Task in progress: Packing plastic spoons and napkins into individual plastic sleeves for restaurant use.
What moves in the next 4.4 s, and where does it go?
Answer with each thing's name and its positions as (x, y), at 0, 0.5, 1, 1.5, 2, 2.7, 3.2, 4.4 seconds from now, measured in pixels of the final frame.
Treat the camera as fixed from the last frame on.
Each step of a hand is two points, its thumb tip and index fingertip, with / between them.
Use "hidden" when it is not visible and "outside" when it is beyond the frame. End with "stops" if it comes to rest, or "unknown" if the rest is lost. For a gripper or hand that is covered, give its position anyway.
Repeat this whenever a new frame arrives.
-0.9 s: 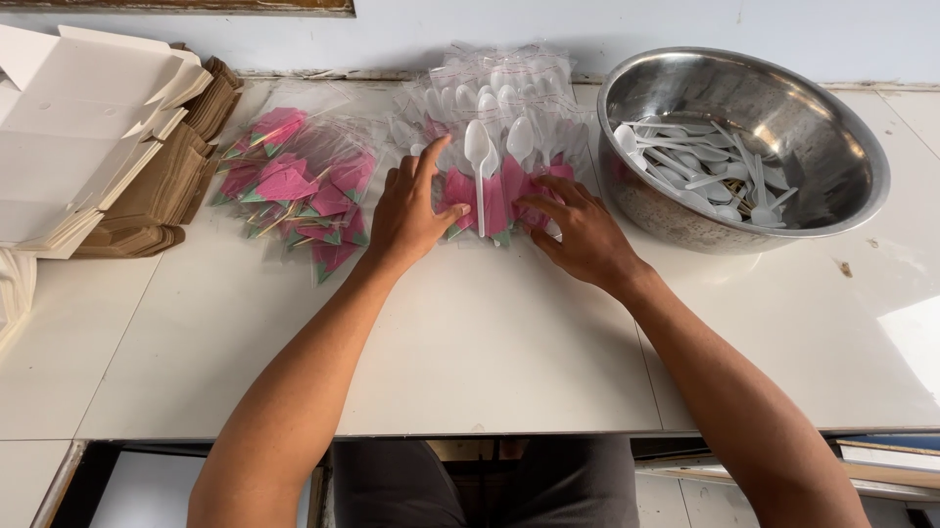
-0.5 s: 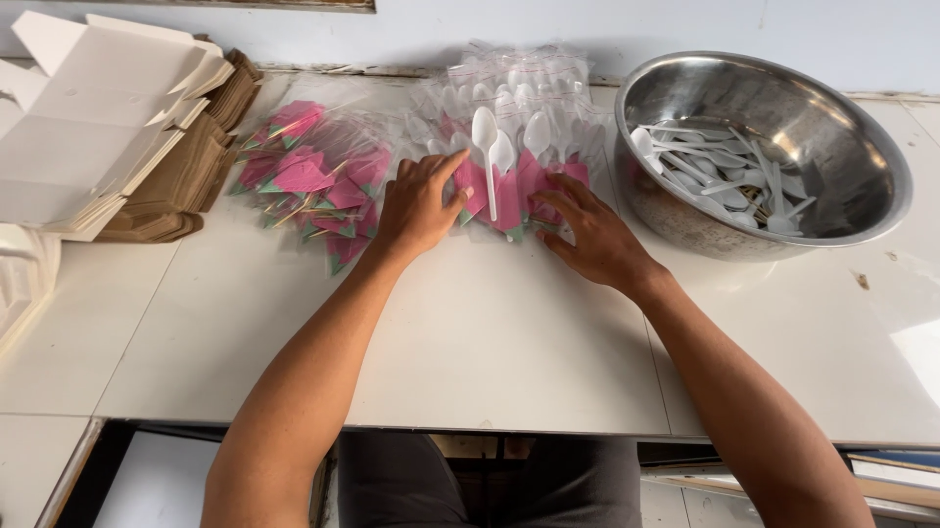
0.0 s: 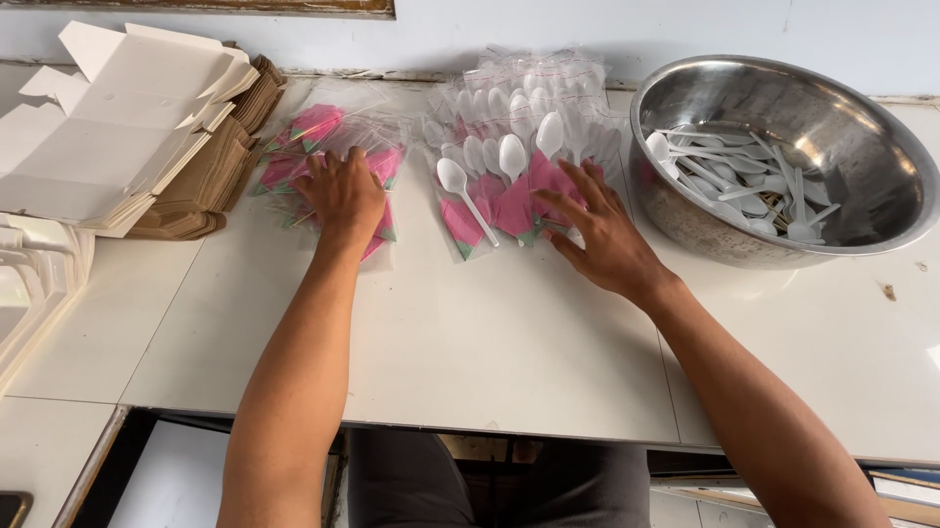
clear sleeve with white spoon and pink napkin: (464, 205) (464, 205) (455, 213) (460, 234) (470, 255) (493, 188) (496, 174) hidden
clear sleeve with folded pink napkin: hidden (370, 157) (373, 139) (383, 146) (389, 142) (398, 140) (493, 201) (488, 189)
left hand: (369, 176)/(360, 167) (364, 159)/(361, 164) (364, 128)/(369, 128) (362, 132)/(361, 98) (368, 141)/(388, 134) (382, 138)/(406, 125) (480, 174)/(492, 148) (485, 189)/(501, 154)
right hand: (548, 231)/(530, 196) (497, 277)/(494, 250) (494, 279)/(476, 260) (504, 262)/(508, 254) (505, 260)/(500, 248) (517, 244)/(507, 211) (526, 240)/(513, 215) (515, 246)/(502, 226)

